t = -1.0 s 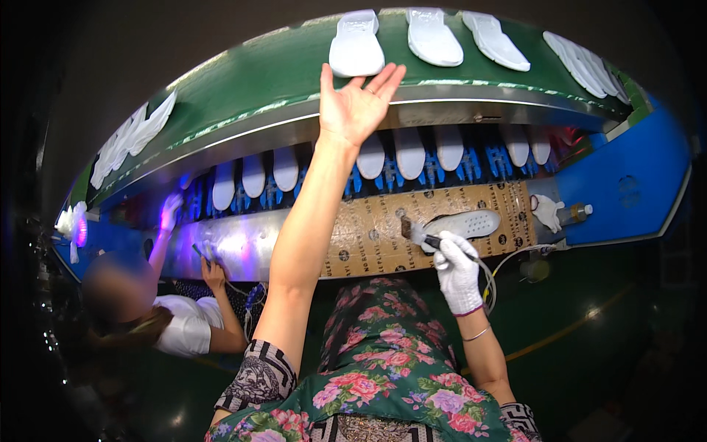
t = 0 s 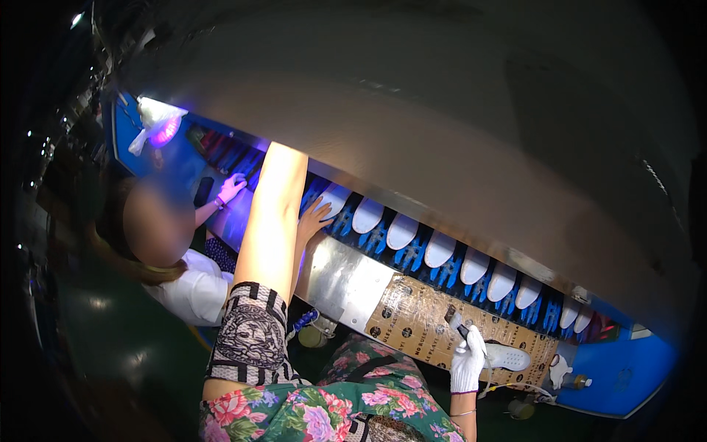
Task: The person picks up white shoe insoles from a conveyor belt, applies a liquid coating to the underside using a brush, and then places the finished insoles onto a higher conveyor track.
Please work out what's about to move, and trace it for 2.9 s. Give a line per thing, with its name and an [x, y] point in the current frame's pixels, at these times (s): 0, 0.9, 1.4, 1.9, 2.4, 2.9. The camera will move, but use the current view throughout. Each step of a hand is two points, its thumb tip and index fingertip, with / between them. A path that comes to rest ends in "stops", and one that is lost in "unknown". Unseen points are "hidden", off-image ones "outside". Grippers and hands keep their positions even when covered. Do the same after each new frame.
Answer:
white shoe insole: hidden [429, 327] [441, 338] [448, 341] [431, 328] [423, 317]
black-handled brush with feed tube: [464, 330] [473, 340] [475, 342] [463, 349] [473, 335] [445, 356]
left hand: [344, 118]/[332, 110] [427, 332]/[447, 327] [414, 315]/[460, 318] [424, 325]/[459, 325] [407, 313]/[443, 309] [393, 300]/[442, 302]
right hand: [473, 334]/[473, 326] [484, 349]/[484, 338] [469, 350]/[477, 339] [457, 352]/[462, 339] [460, 349]/[467, 334] [443, 363]/[445, 354]

